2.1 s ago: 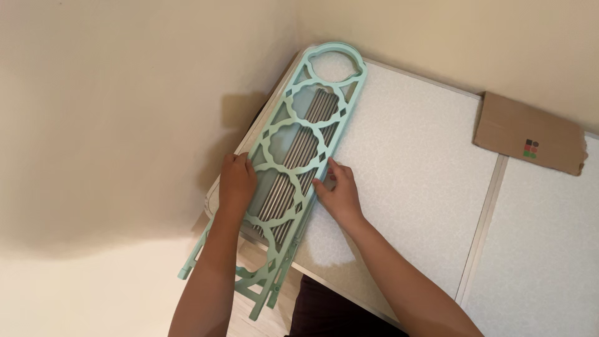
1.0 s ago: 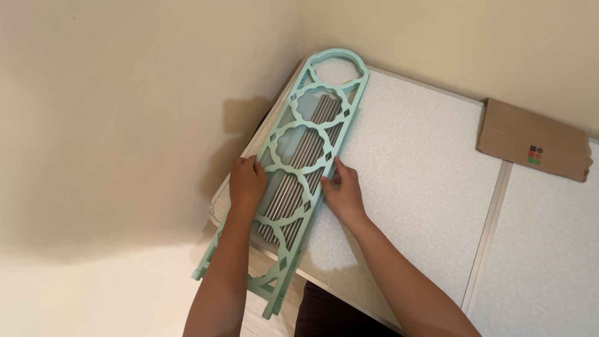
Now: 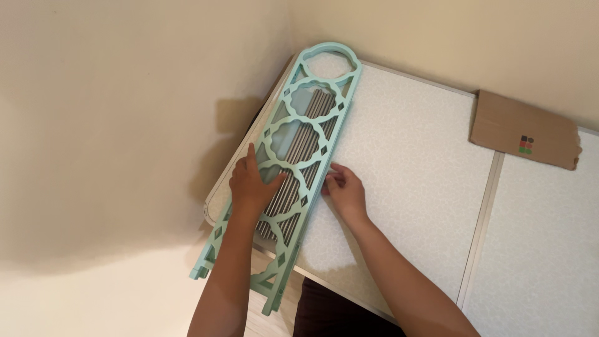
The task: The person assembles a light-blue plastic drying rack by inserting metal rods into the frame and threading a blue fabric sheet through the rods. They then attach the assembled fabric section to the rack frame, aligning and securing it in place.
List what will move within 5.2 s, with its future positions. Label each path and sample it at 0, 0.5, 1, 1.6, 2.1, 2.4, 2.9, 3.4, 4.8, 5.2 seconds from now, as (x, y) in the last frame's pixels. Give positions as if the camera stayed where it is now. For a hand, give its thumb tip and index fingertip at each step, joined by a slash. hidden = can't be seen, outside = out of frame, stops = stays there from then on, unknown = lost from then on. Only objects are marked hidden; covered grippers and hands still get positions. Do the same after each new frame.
left hand: (285, 177)/(248, 145) (254, 164)/(242, 148) (244, 164)/(241, 151) (246, 165)/(243, 153) (248, 166)/(245, 154) (247, 166)/(245, 155) (266, 163)/(246, 146) (365, 220)/(362, 200) (579, 267)/(582, 259) (581, 268)/(585, 258)
right hand: (328, 176)/(330, 166) (326, 174)/(331, 165) (324, 174)/(328, 166) (315, 179)/(326, 164) (313, 185)/(329, 165) (312, 185)/(328, 164) (309, 185)/(324, 163) (364, 205)/(365, 187) outside outside

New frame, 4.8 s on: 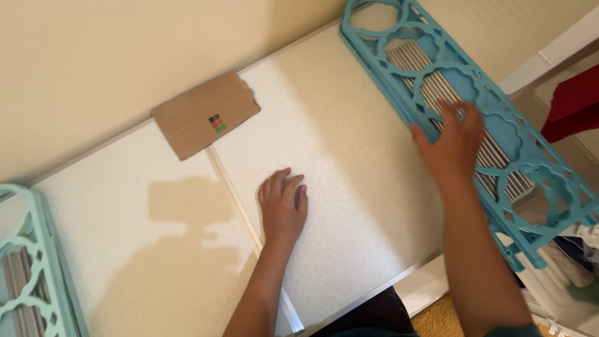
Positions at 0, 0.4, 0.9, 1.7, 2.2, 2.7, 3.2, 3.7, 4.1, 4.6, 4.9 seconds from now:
blue plastic rack frame: (465, 117) (462, 113) (443, 117) (427, 117) (275, 183) (239, 188) (235, 189) (233, 194) (236, 195) (235, 190) (223, 192)
left hand: (303, 188)/(300, 179) (303, 187)/(300, 177) (303, 188)/(301, 178) (296, 190)/(296, 183) (164, 277)/(134, 274) (181, 275)/(172, 267) (196, 268)/(191, 263) (211, 235)/(177, 221) (202, 236)/(173, 220) (202, 230)/(173, 218) (246, 217)/(235, 202)
right hand: (414, 130)/(440, 103) (469, 103)/(501, 91) (452, 111)/(482, 99) (469, 108)/(481, 94) (320, 201)/(314, 192) (265, 208)/(261, 209) (275, 226)/(269, 215) (297, 173)/(304, 142) (300, 176)/(306, 147) (307, 167)/(305, 150) (369, 163)/(366, 151)

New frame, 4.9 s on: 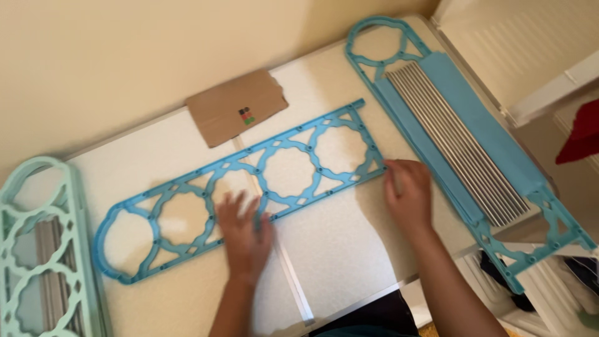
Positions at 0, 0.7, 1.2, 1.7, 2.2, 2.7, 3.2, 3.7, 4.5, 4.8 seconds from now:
blue plastic rack frame: (245, 190) (259, 186) stops
single metal rod: hidden hidden (437, 150) (426, 164) (348, 182) (347, 185) (346, 184) (392, 149) (401, 135) (401, 135)
left hand: (265, 216)/(257, 200) (375, 219)/(383, 209) (374, 219)/(378, 209) (372, 214)/(375, 206) (354, 195)/(364, 191) (352, 198)/(362, 197) (354, 200)/(363, 198) (404, 163)/(405, 164) (424, 137)/(416, 139) (425, 139)/(413, 138)
right hand: (388, 175)/(385, 162) (445, 170)/(449, 164) (445, 167)/(450, 165) (433, 174)/(435, 170) (357, 225)/(353, 215) (426, 167)/(434, 155) (436, 159)/(437, 153) (434, 159)/(435, 151) (444, 152)/(451, 140) (441, 156)/(449, 137)

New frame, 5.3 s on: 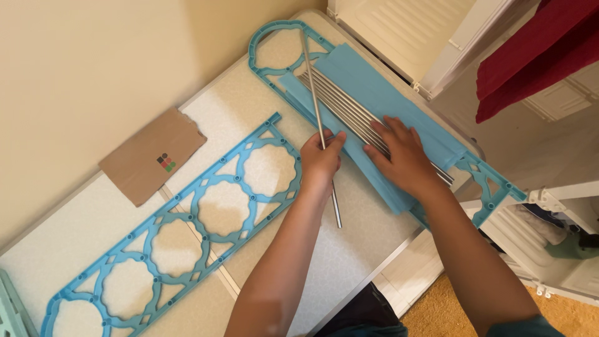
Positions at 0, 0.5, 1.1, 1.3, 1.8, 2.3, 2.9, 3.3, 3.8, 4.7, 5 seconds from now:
single metal rod: (321, 131) (304, 127) (268, 128) (241, 147) (222, 186) (209, 211) (181, 241) (140, 273) (234, 226) (273, 236) (271, 235)
blue fabric sheet: (360, 140) (338, 142) (314, 145) (291, 165) (268, 194) (247, 217) (212, 238) (173, 278) (173, 278) (173, 278) (156, 270)
left hand: (343, 133)/(335, 132) (327, 132)/(321, 132) (293, 134)/(283, 139) (263, 150)/(256, 154) (238, 191)/(231, 186) (223, 215)/(215, 211) (199, 241)/(191, 232) (146, 286)/(149, 269) (257, 282)/(245, 253) (213, 298)/(188, 289) (208, 305)/(178, 294)
right hand: (368, 150)/(375, 124) (376, 138)/(380, 118) (378, 136)/(378, 120) (379, 137)/(378, 122) (311, 179)/(309, 162) (290, 199)/(289, 183) (278, 197)/(275, 174) (235, 221)/(226, 198) (231, 230)/(223, 223) (260, 244)/(261, 232) (256, 248)/(266, 239)

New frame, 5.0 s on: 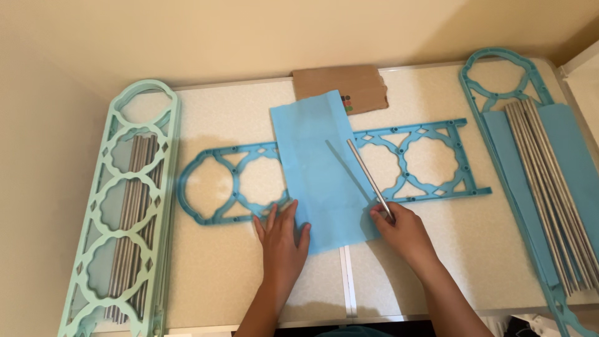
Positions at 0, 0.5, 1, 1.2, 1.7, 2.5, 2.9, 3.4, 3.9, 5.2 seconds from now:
single metal rod: (388, 213) (392, 207) (406, 190) (404, 181) (398, 165) (409, 226) (422, 244) (435, 250) (431, 249) (413, 270)
blue fabric sheet: (323, 170) (323, 172) (325, 170) (322, 169) (320, 149) (309, 140) (313, 135) (316, 134) (319, 135) (321, 139)
left hand: (308, 227)/(294, 203) (305, 224)/(297, 204) (296, 213)/(276, 185) (293, 212)/(272, 183) (310, 211)/(293, 191) (315, 199)/(323, 196) (320, 188)/(325, 183) (325, 178)/(326, 174) (327, 180)/(329, 176) (336, 192)/(333, 185)
right hand: (372, 214)/(377, 214) (375, 209)/(382, 206) (383, 181)/(382, 183) (380, 174)/(380, 176) (374, 154)/(376, 152) (391, 220)/(387, 208) (404, 243)/(398, 232) (416, 248)/(410, 236) (412, 246)/(406, 235) (382, 247)/(382, 236)

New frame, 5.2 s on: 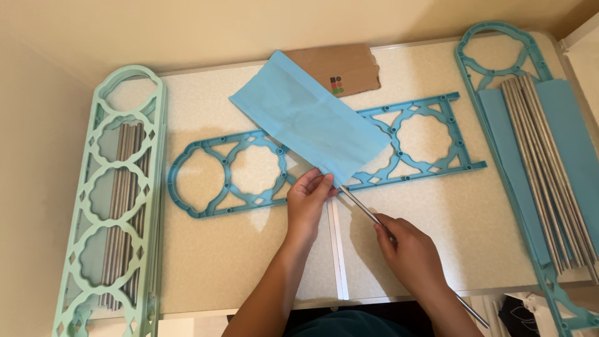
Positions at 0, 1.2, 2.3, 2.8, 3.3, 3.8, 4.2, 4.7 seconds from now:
single metal rod: (408, 250) (370, 183) (299, 162) (303, 163) (298, 167) (290, 170) stops
blue fabric sheet: (310, 120) (249, 117) (263, 131) (268, 132) (275, 137) (287, 139) (293, 139) (298, 140)
left hand: (329, 175)/(327, 168) (277, 152)/(281, 146) (319, 169)/(320, 166) (323, 170)/(324, 167) (335, 174)/(335, 172) (343, 179)/(343, 180) (346, 180)/(347, 183) (352, 183)/(352, 181)
right hand: (376, 229)/(377, 217) (468, 201)/(448, 196) (407, 207)/(408, 192) (398, 215)/(408, 193) (375, 224)/(409, 189) (363, 228)/(388, 191) (359, 228)/(380, 191) (371, 206)/(381, 190)

